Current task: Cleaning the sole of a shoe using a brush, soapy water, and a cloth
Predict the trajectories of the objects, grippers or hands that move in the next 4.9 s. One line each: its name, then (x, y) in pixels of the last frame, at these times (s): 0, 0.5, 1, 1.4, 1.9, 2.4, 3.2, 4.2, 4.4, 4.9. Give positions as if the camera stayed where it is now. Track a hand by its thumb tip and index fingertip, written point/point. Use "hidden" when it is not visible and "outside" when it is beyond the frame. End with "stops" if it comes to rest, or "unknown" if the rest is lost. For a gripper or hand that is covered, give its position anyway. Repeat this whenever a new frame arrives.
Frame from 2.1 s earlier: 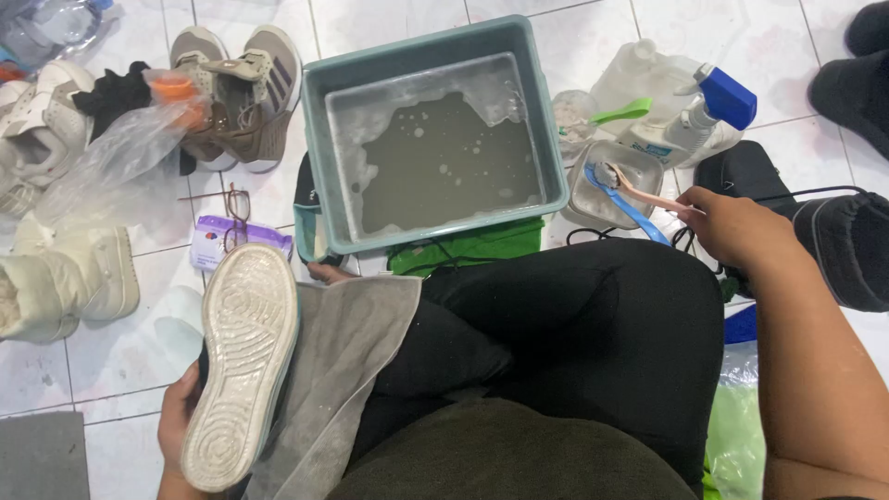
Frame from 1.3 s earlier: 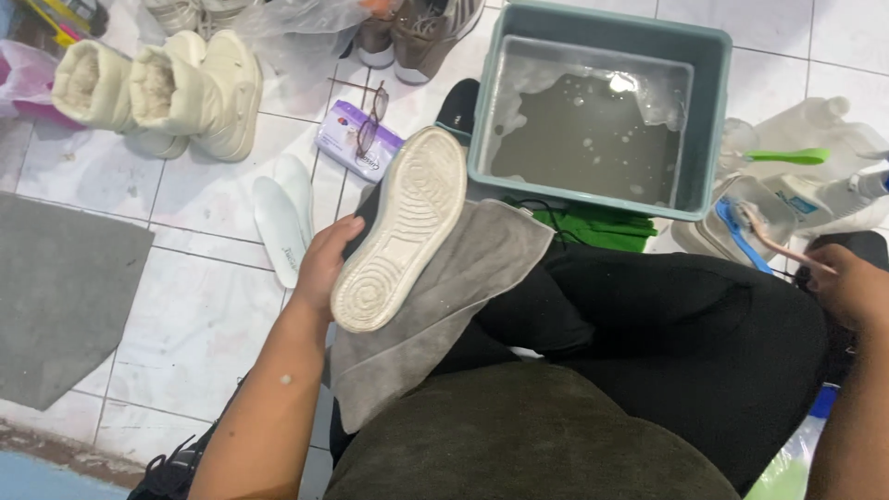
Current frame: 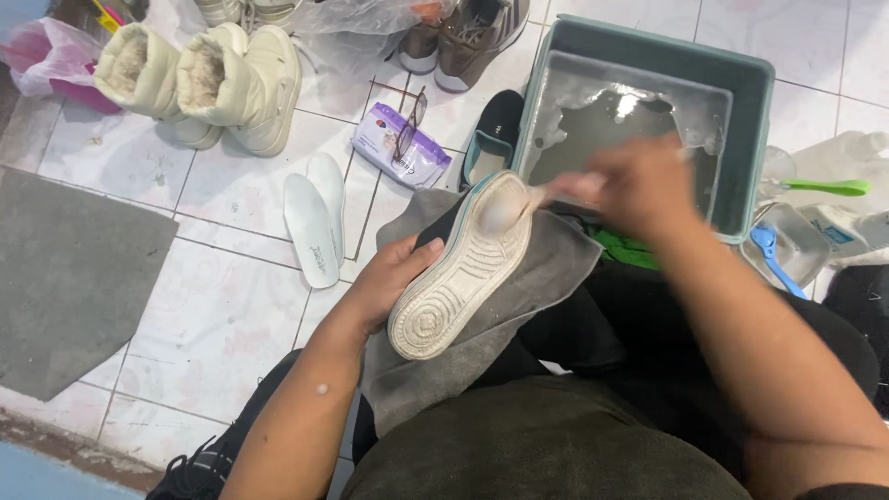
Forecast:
pink scrub brush: (535, 199) (512, 244) (546, 183) (514, 223) (532, 220) (550, 226) (522, 224) (515, 230) stops
right hand: (550, 185)/(598, 189) (529, 220)/(563, 216) (564, 168)/(598, 186) (536, 199)/(578, 214) (562, 201)/(586, 211) (575, 199)/(609, 222) (538, 180)/(567, 200) (528, 194)/(553, 198) (538, 189)/(558, 201) (537, 191)/(556, 205)

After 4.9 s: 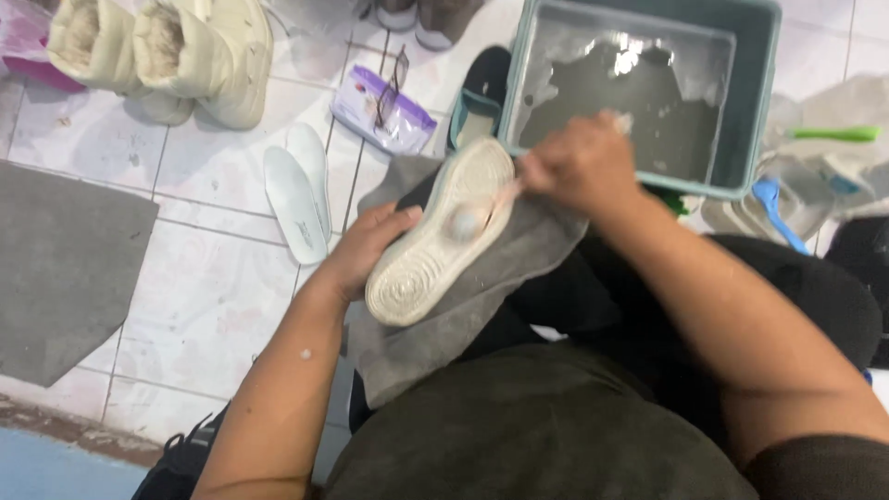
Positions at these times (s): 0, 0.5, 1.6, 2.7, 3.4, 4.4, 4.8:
black slip-on shoe with white sole: (442, 232) (454, 214) (670, 50) (674, 73) (630, 42) (589, 23) (556, 25)
pink scrub brush: (503, 196) (674, 111) (766, 106) (697, 118) (664, 144) (694, 79) (651, 92)
left hand: (417, 215)/(425, 227) (420, 212)/(436, 206) (636, 47)/(662, 30) (671, 64)/(661, 77) (634, 60)/(598, 47) (601, 19)/(540, 16) (555, 25)/(520, 13)
right hand: (525, 153)/(546, 167) (707, 103)/(683, 160) (792, 77)/(774, 121) (743, 79)/(758, 120) (702, 88)/(715, 127) (727, 102)/(729, 136) (673, 106)/(671, 150)

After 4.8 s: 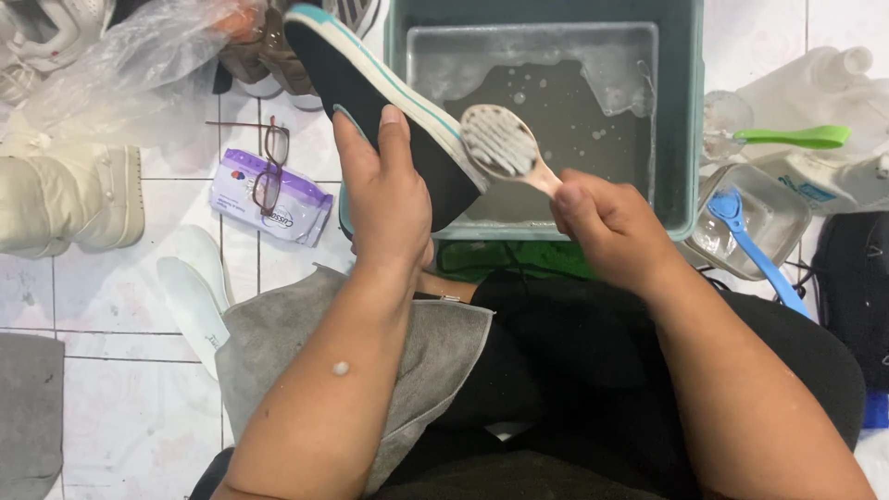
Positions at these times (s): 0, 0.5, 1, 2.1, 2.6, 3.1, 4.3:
black slip-on shoe with white sole: (392, 111) (359, 112) (368, 108) (339, 97) (347, 91) (299, 91) (410, 100)
pink scrub brush: (531, 167) (528, 186) (532, 174) (568, 167) (554, 184) (541, 187) (517, 158)
left hand: (381, 120)/(349, 101) (358, 119)/(311, 122) (405, 130)/(349, 125) (343, 114)/(297, 120) (363, 121)/(313, 122) (309, 121)/(261, 128) (387, 79)/(397, 74)
right hand: (558, 183)/(570, 230) (561, 195)/(569, 243) (558, 188)/(568, 232) (605, 183)/(608, 234) (586, 200)/(597, 242) (577, 203)/(588, 241) (566, 164)/(541, 203)

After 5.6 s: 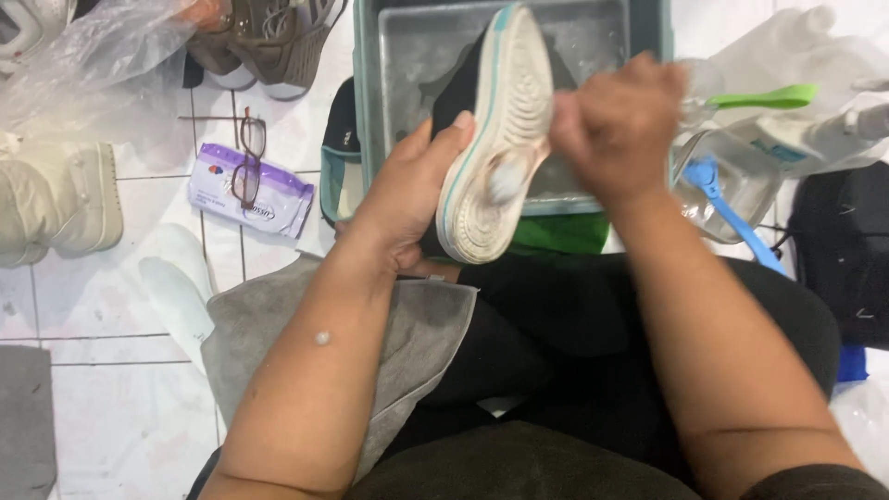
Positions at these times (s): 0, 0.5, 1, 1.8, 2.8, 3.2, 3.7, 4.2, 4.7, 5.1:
black slip-on shoe with white sole: (490, 136) (463, 91) (428, 62) (455, 75) (477, 105) (462, 97) (441, 82) (418, 74) (421, 76) (442, 84)
pink scrub brush: (539, 153) (524, 157) (540, 111) (541, 124) (540, 127) (511, 169) (532, 145) (503, 186) (560, 115) (521, 169)
left hand: (469, 118)/(484, 128) (435, 83)/(447, 91) (395, 54)/(431, 58) (458, 81)/(466, 87) (468, 113)/(479, 116) (458, 109)/(468, 106) (433, 85)/(450, 65) (396, 74)/(404, 47) (392, 71)/(429, 47) (431, 87)/(465, 83)
right hand: (573, 94)/(585, 129) (543, 108)/(564, 142) (569, 99)/(576, 140) (528, 125)/(577, 125) (520, 138)/(573, 133) (488, 181)/(521, 151) (512, 155)/(566, 141) (481, 213)/(540, 181) (544, 120)/(617, 126) (499, 173)/(555, 155)

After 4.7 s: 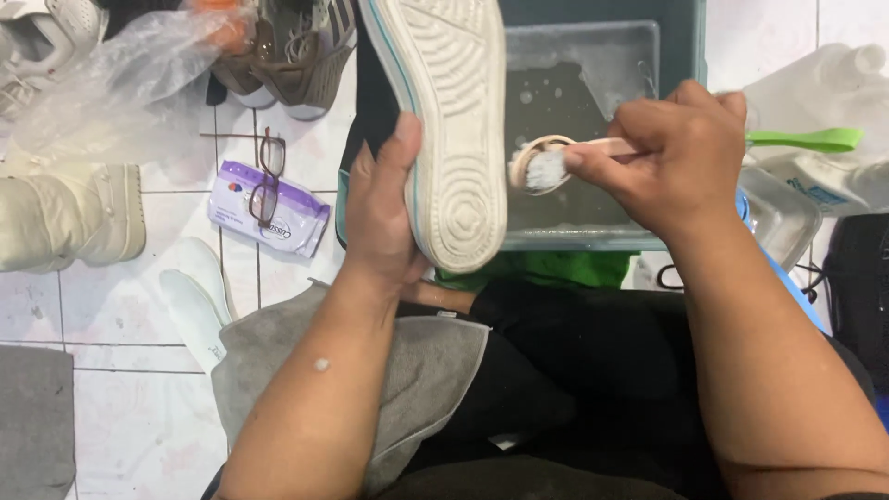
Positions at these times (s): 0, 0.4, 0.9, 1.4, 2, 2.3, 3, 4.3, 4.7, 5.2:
black slip-on shoe with white sole: (439, 122) (460, 129) (495, 144) (508, 153) (495, 143) (496, 145) (510, 159) (513, 163) (520, 167) (512, 158)
pink scrub brush: (583, 153) (540, 210) (536, 209) (560, 196) (523, 246) (523, 240) (559, 215) (554, 213) (587, 170) (527, 243)
left hand: (408, 120)/(448, 91) (448, 136)/(485, 126) (477, 150)/(491, 170) (494, 174)/(518, 179) (483, 154)/(495, 158) (482, 151)/(495, 165) (497, 160)/(489, 187) (494, 159)/(516, 176) (502, 175)/(524, 170) (494, 148)/(495, 162)
right hand: (567, 157)/(645, 168) (517, 213)/(576, 196) (506, 220)/(567, 192) (528, 220)/(608, 186) (496, 269)/(550, 216) (498, 263)/(563, 218) (529, 232)/(600, 197) (527, 232)/(581, 187) (560, 192)/(644, 165) (499, 263)/(589, 224)

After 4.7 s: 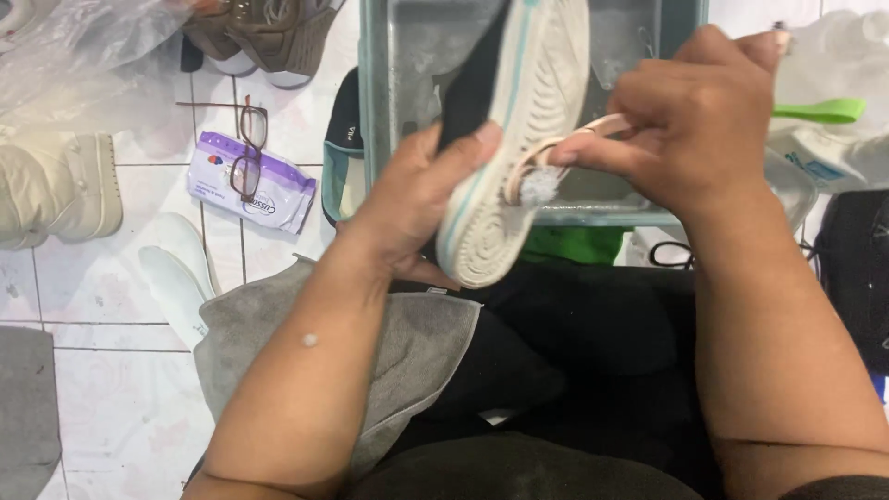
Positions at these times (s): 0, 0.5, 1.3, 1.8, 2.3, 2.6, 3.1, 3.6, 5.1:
black slip-on shoe with white sole: (514, 136) (505, 127) (500, 129) (495, 129) (487, 123) (485, 121) (498, 128) (506, 133) (476, 136)
pink scrub brush: (583, 142) (521, 218) (575, 151) (528, 200) (562, 162) (566, 149) (510, 209) (589, 136) (671, 60)
left hand: (495, 143)/(518, 141) (487, 114)/(488, 132) (480, 117)/(499, 152) (469, 115)/(497, 145) (462, 110)/(493, 107) (464, 108)/(497, 104) (471, 107)/(486, 125) (481, 132)/(510, 133) (399, 126)/(467, 92)
right hand: (555, 165)/(642, 136) (491, 239)/(585, 198) (545, 169)/(633, 141) (493, 221)/(574, 179) (530, 170)/(611, 155) (531, 162)/(626, 147) (479, 233)/(568, 192) (548, 155)/(658, 135) (633, 131)/(624, 141)

